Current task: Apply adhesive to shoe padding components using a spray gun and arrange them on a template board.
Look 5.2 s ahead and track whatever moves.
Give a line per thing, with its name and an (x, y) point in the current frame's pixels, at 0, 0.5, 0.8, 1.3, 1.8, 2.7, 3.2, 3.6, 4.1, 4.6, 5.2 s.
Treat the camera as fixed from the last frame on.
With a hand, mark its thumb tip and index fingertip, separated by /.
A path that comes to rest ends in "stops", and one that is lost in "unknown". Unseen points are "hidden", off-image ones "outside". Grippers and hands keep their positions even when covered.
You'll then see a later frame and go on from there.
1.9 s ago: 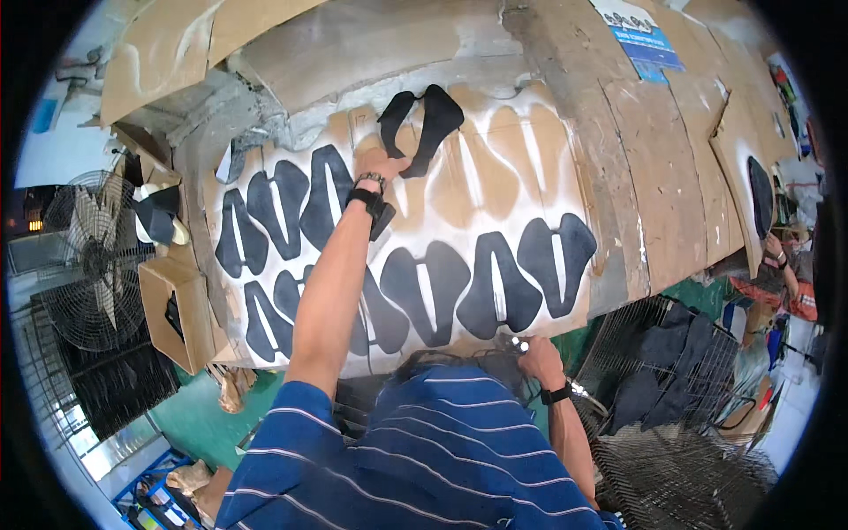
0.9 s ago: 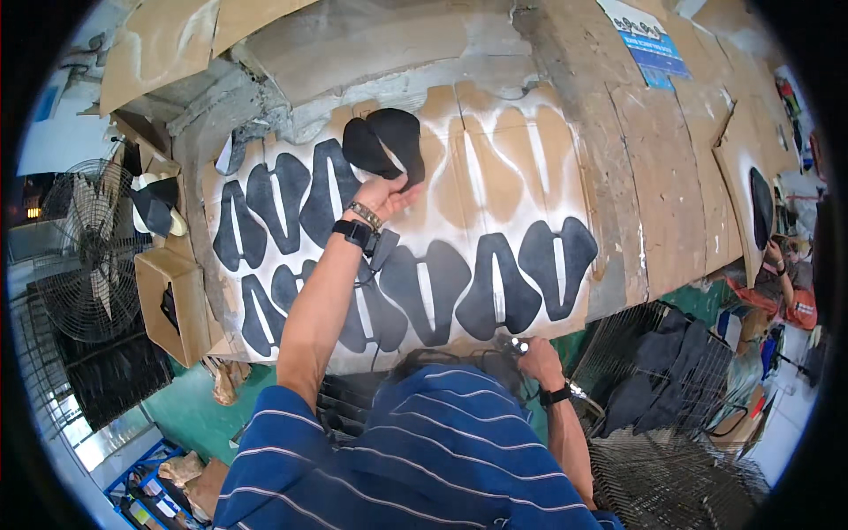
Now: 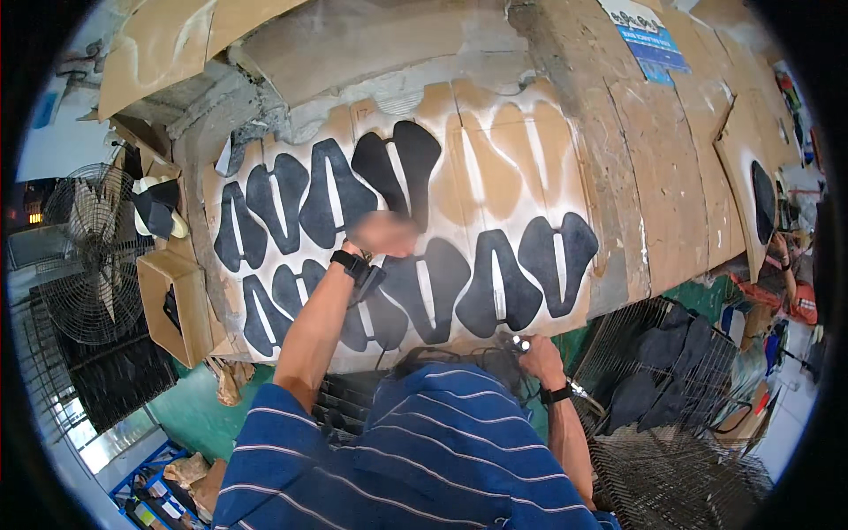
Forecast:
black shoe padding piece: (399, 170) (410, 171) (411, 175) (416, 172) (405, 168) stops
left hand: (407, 224)/(405, 232) (397, 138)/(396, 133) (414, 138)/(415, 125) (418, 126)/(419, 121) (366, 146)/(357, 138) (396, 216)/(387, 210) (402, 213)/(395, 219) (394, 210)/(386, 213) (410, 210)/(404, 226) (403, 221)/(389, 229) (357, 142)/(352, 142)

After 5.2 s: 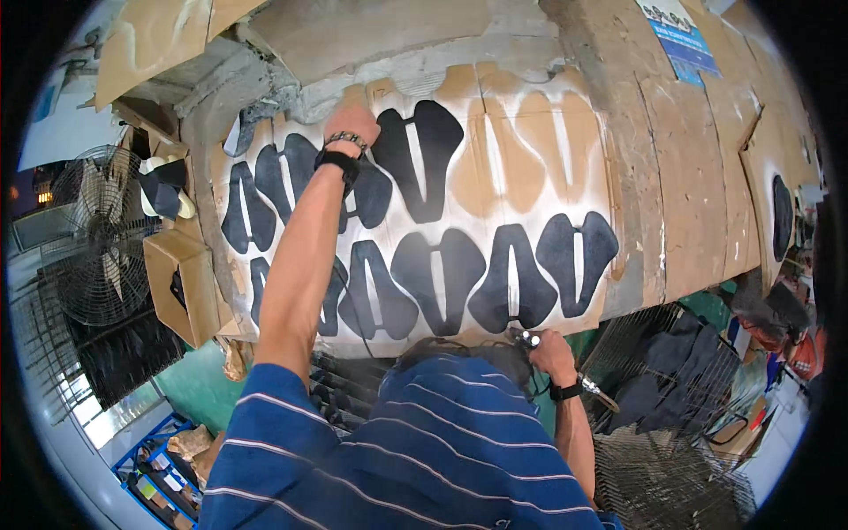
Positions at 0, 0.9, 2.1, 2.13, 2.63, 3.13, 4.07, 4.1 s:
metal spray gun with green collar: (529, 339) (528, 339) (528, 337) (529, 339) (539, 369) (545, 422) (468, 423) (476, 414)
left hand: (371, 124)/(366, 123) (367, 148)/(357, 150) (447, 214)/(416, 183) (452, 219)/(420, 188) (475, 240)/(438, 204) stops
right hand: (537, 350)/(537, 343) (535, 348)/(539, 344) (534, 350)/(539, 341) (535, 350)/(539, 341) (548, 379)/(544, 351) (536, 429)/(553, 398) (476, 440)/(477, 363) (478, 433)/(481, 354)

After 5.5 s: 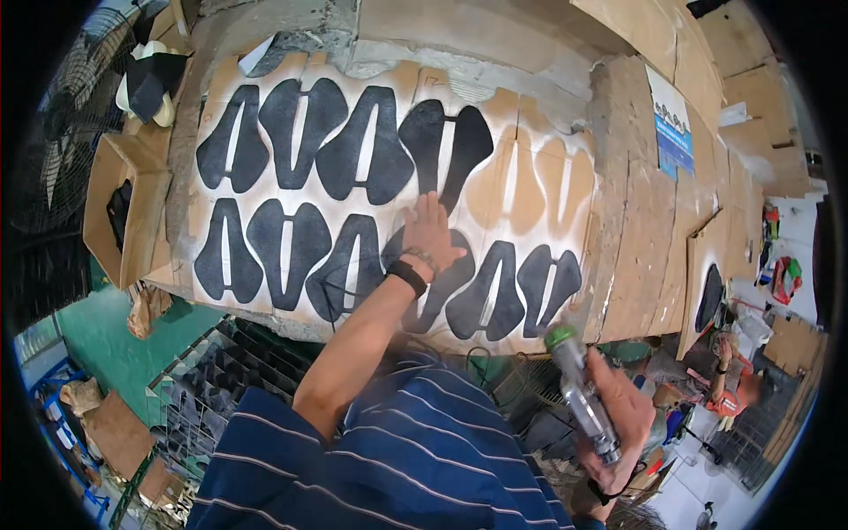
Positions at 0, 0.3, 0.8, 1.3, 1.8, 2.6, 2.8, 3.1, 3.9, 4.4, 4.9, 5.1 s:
metal spray gun with green collar: (582, 395) (578, 392) (579, 376) (598, 382) (597, 388) (598, 382) (592, 389) (583, 393) (570, 412) (593, 384) (590, 390) (593, 378)
left hand: (462, 250)/(438, 205) (461, 251)/(438, 205) (454, 256)/(438, 224) (453, 244)/(441, 215) (449, 248)/(439, 214) (450, 249)/(441, 211) (448, 250)/(440, 212) (449, 250)/(439, 212) (426, 311)/(415, 295) (448, 254)/(442, 228) (444, 258)/(438, 236) (444, 259)/(437, 237)
right hand: (578, 422)/(593, 352) (577, 410)/(597, 349) (569, 394)/(594, 334) (583, 398)/(611, 345) (590, 405)/(610, 350) (578, 398)/(612, 347) (573, 404)/(605, 349) (572, 428)/(593, 354) (572, 436)/(583, 372) (579, 400)/(603, 350) (588, 410)/(602, 357) (583, 394)/(606, 346)

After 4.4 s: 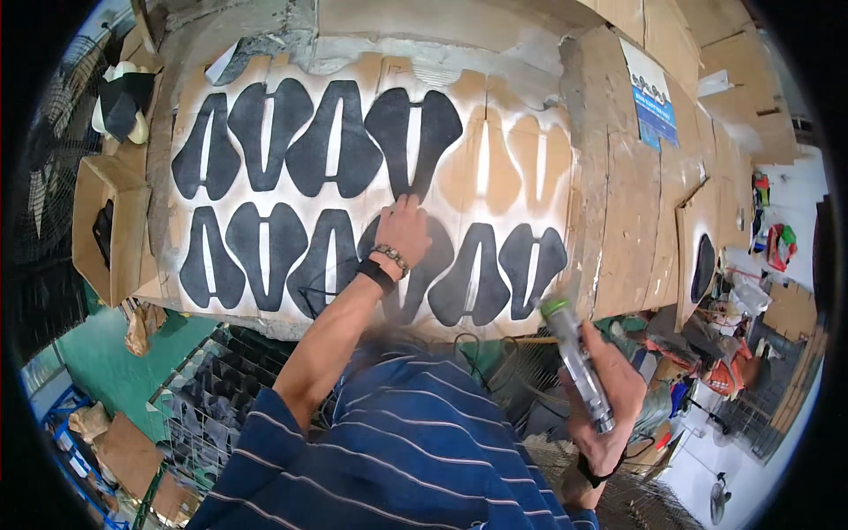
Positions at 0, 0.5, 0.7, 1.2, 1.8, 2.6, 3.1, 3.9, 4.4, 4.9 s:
metal spray gun with green collar: (576, 364) (574, 371) (576, 358) (572, 340) (566, 366) (572, 363) (554, 345) (571, 371) (576, 384) (577, 387)
left hand: (427, 242)/(418, 216) (423, 246)/(415, 225) (423, 247)/(415, 225) (423, 247)/(415, 226) (423, 248)/(415, 227) (387, 327)/(368, 325) (351, 330)/(347, 336) stops
right hand: (563, 382)/(584, 328) (574, 393)/(585, 336) (568, 376)/(588, 323) (558, 355)/(585, 302) (556, 384)/(579, 324) (556, 390)/(577, 329) (542, 367)/(562, 303) (563, 391)/(573, 333) (566, 407)/(580, 349) (568, 406)/(581, 351)

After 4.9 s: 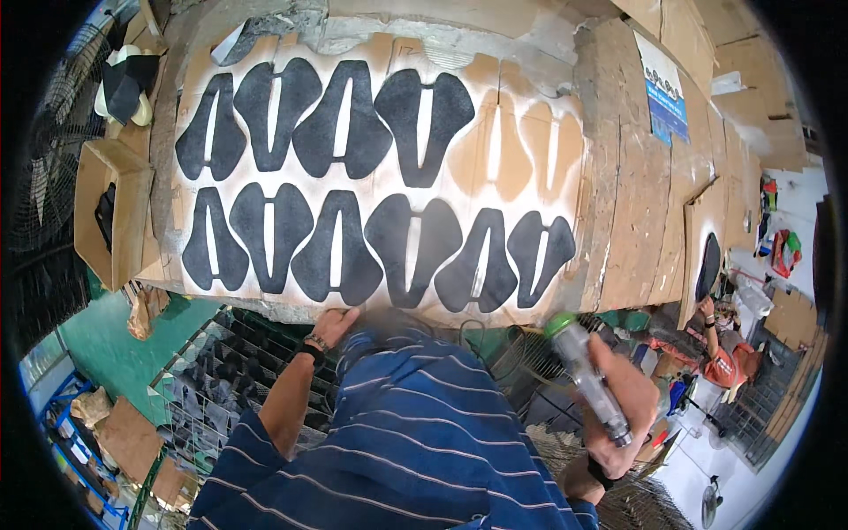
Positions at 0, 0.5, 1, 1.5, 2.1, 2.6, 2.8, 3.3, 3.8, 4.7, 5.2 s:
metal spray gun with green collar: (587, 379) (575, 383) (595, 367) (588, 370) (608, 331) (591, 346) (594, 358) (587, 327) (565, 371) (545, 446) (579, 441)
right hand: (576, 398)/(592, 343) (578, 411)/(586, 347) (576, 400)/(589, 344) (581, 394)/(594, 339) (595, 340)/(622, 293) (574, 371)/(599, 312) (585, 374)/(598, 322) (562, 347)/(597, 286) (549, 390)/(574, 336) (533, 456)/(553, 423) (566, 448)/(594, 421)

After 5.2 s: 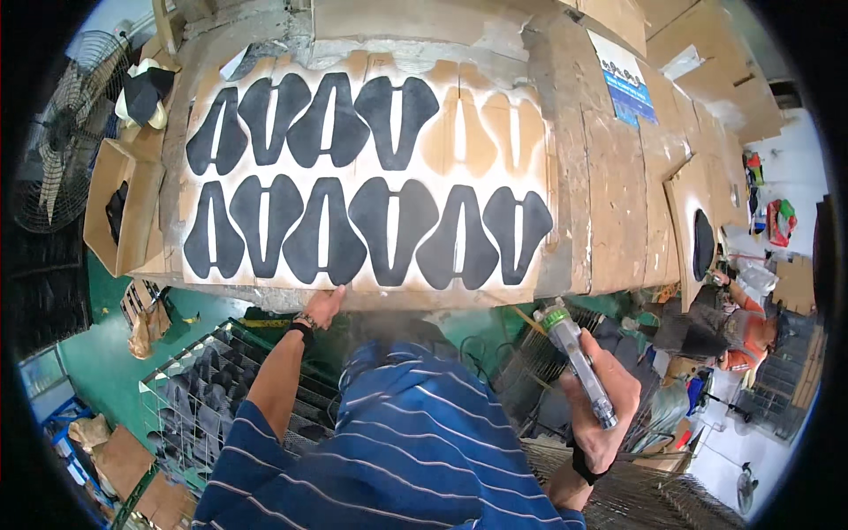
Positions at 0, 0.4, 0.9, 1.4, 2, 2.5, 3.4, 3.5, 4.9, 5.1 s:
metal spray gun with green collar: (578, 364) (577, 379) (555, 386) (486, 388) (394, 349) (378, 335) (377, 338) (374, 339) (525, 309) (548, 304)
black shoe padding piece: hidden hidden hidden hidden (76, 241) (76, 241) (110, 234) (108, 238) (254, 164) (453, 131)
left hand: (342, 287)/(335, 310) (341, 283)/(329, 309) (346, 284)/(332, 305) (355, 330)/(345, 332) (135, 225)/(127, 220) (155, 234)/(150, 235) (157, 241)/(144, 237) (155, 244)/(141, 241) (237, 130)/(224, 142) (342, 116)/(319, 127)
right hand: (566, 379)/(588, 332) (568, 391)/(586, 346) (538, 400)/(563, 355) (469, 402)/(494, 357) (383, 366)/(393, 333) (374, 351)/(378, 313) (372, 354)/(379, 321) (369, 355)/(377, 319) (520, 323)/(526, 295) (546, 318)/(550, 292)

